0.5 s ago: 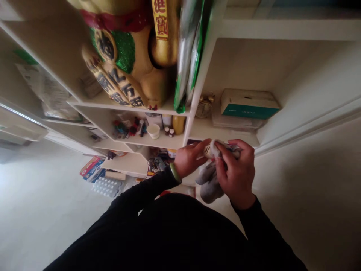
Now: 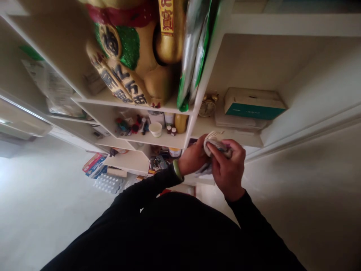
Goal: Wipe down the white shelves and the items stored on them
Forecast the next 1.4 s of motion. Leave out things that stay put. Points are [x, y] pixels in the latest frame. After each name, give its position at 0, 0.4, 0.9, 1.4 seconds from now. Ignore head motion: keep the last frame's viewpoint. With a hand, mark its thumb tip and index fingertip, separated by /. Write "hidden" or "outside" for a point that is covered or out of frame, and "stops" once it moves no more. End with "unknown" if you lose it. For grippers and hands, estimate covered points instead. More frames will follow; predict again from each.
gray cleaning cloth: [214, 158] [217, 157] [222, 161] [217, 154]
left hand: [211, 154]/[210, 134] [212, 155]/[214, 131] [218, 153]/[212, 134] [210, 138]/[208, 137]
right hand: [213, 156]/[206, 144] [215, 158]/[208, 148] [227, 154]/[224, 139] [218, 154]/[228, 136]

